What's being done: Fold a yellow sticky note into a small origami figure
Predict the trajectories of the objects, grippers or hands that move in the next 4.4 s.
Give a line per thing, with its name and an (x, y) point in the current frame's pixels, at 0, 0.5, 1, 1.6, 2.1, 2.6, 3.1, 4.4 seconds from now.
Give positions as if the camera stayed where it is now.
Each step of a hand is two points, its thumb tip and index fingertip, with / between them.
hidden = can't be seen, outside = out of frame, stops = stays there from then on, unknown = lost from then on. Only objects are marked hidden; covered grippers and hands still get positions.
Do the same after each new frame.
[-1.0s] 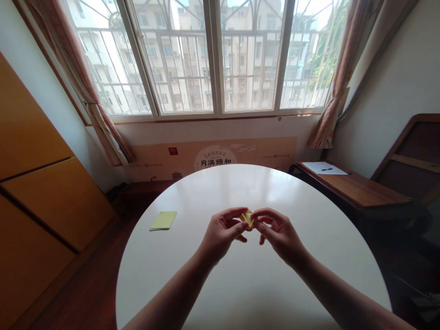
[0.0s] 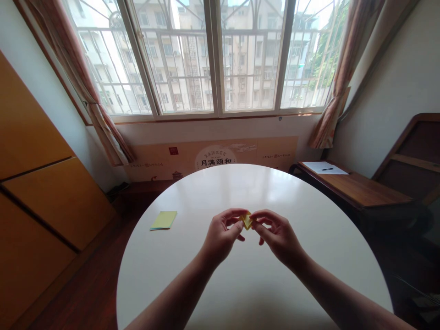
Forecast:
left hand: (247, 223)/(249, 214) (251, 225)/(250, 215) (244, 226)/(248, 217) (247, 223)/(245, 218) (248, 220)/(244, 217) (246, 219)/(237, 222) (240, 215)/(244, 219) (243, 217)/(241, 211)

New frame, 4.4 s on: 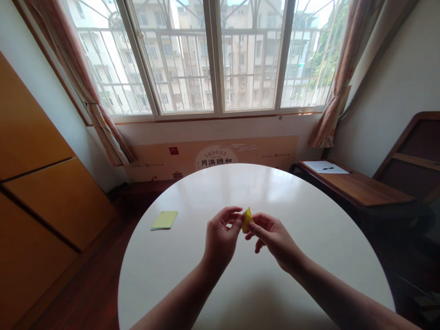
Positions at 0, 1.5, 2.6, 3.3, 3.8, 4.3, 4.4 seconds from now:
folded yellow sticky note: (246, 221) (249, 221) (249, 222) (253, 223) (251, 227) stops
left hand: (243, 217)/(242, 211) (250, 223)/(249, 227) (239, 221)/(243, 218) (248, 221)/(250, 215) (248, 221)/(250, 215) (247, 218)/(247, 219) (247, 217)/(245, 220)
right hand: (248, 223)/(245, 225) (252, 217)/(251, 218) (250, 226)/(249, 218) (254, 223)/(253, 216) (253, 228)/(252, 222) stops

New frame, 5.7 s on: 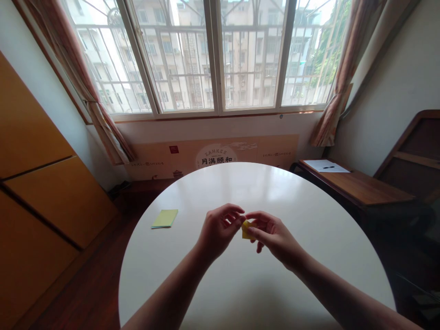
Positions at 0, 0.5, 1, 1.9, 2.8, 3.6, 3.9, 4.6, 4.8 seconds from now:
folded yellow sticky note: (246, 230) (252, 222) (249, 223) (252, 230) (251, 231) (250, 231) (246, 232) (250, 225) (249, 226)
right hand: (247, 229)/(243, 221) (252, 219)/(252, 217) (251, 220)/(250, 222) (252, 222)/(247, 224) (251, 223)/(248, 225) (250, 224)/(248, 227) (248, 224)/(246, 225) (253, 219)/(251, 221) (251, 220)/(250, 223)

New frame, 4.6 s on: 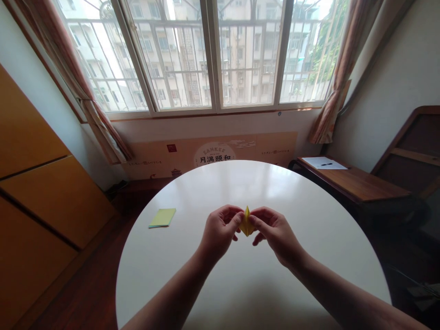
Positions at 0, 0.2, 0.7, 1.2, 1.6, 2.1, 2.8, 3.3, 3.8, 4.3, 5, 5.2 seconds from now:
left hand: (245, 214)/(245, 216) (243, 216)/(243, 215) (240, 222)/(245, 220) (242, 215)/(241, 218) (256, 223)/(242, 223) (255, 228)/(242, 221) (256, 224)/(248, 227) (247, 213)/(244, 221) (250, 216)/(247, 224) (249, 217)/(246, 221) (247, 222)/(248, 224) (247, 223)/(250, 223)
right hand: (250, 217)/(248, 219) (248, 218)/(247, 221) (247, 219)/(247, 222) (248, 220)/(249, 220) (251, 217)/(253, 215) (253, 213)/(251, 217) (250, 216)/(250, 221) (246, 220)/(243, 224) (244, 223)/(243, 228) (244, 223)/(241, 226) (250, 224)/(247, 223) (250, 225)/(247, 225)

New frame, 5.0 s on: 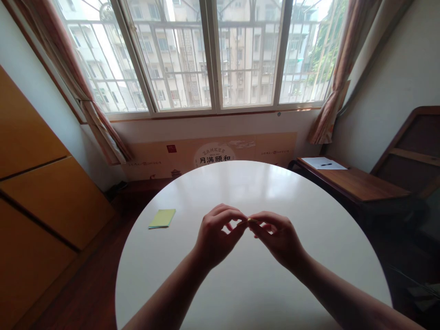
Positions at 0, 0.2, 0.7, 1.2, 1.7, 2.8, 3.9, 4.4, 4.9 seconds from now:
folded yellow sticky note: (247, 221) (248, 221) (248, 220) (248, 219) (244, 223) (245, 230) (250, 231) (249, 231) (252, 235)
left hand: (246, 222)/(248, 224) (246, 224)/(249, 223) (242, 226)/(247, 227) (249, 225)/(247, 221) (248, 221)/(244, 229) (241, 212)/(238, 227) (241, 216)/(243, 219) (234, 211)/(236, 215) (243, 222)/(242, 228)
right hand: (250, 224)/(247, 224) (249, 226)/(246, 226) (249, 228)/(244, 229) (249, 223)/(247, 226) (246, 225)/(245, 230) (243, 229)/(242, 234) (246, 227)/(251, 235) stops

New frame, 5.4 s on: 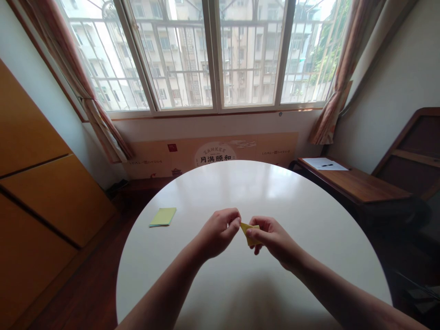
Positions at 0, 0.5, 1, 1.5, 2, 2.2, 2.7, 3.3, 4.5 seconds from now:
folded yellow sticky note: (250, 234) (250, 234) (250, 232) (250, 234) (250, 234) (250, 233) (250, 225) (249, 224) (251, 230)
left hand: (238, 222)/(237, 232) (235, 223)/(236, 229) (233, 216)/(234, 225) (235, 224)/(236, 227) (241, 225)/(239, 230) (239, 220)/(237, 225) (247, 229)/(246, 231) (243, 232)/(245, 234) (245, 230)/(244, 230)

